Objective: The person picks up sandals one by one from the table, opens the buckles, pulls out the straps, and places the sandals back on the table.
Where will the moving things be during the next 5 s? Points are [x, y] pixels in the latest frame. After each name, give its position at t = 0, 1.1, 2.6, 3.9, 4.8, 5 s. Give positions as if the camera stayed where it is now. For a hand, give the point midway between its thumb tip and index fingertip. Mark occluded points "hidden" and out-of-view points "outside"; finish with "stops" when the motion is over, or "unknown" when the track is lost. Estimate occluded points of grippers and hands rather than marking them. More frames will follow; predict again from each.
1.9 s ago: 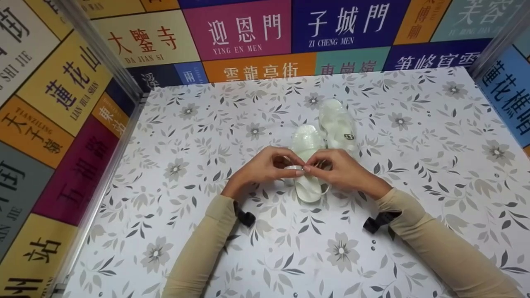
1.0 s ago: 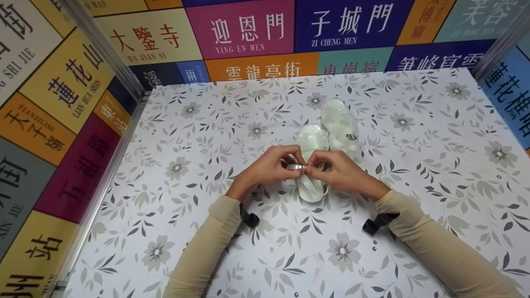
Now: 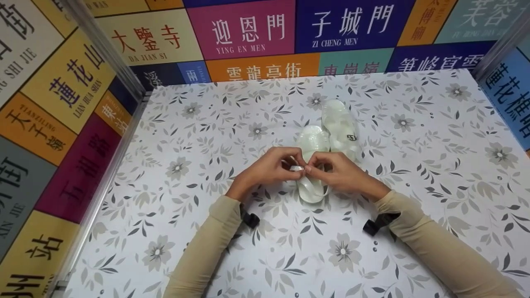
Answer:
right hand: [311, 168] [312, 168] [315, 165] [329, 150] [322, 165] [319, 162]

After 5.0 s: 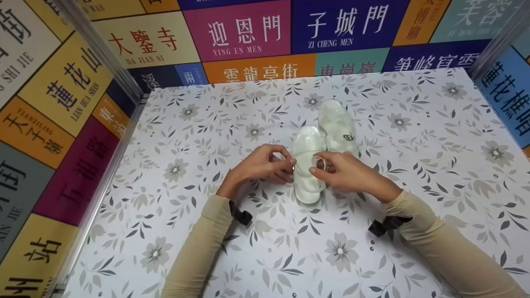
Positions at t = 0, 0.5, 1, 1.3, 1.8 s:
pale green-white sandal: [308, 165] [307, 163] [300, 145] [298, 135] [298, 135]
left hand: [299, 161] [298, 159] [294, 146] [292, 137] [293, 134]
right hand: [316, 162] [313, 158] [316, 139] [310, 134] [311, 133]

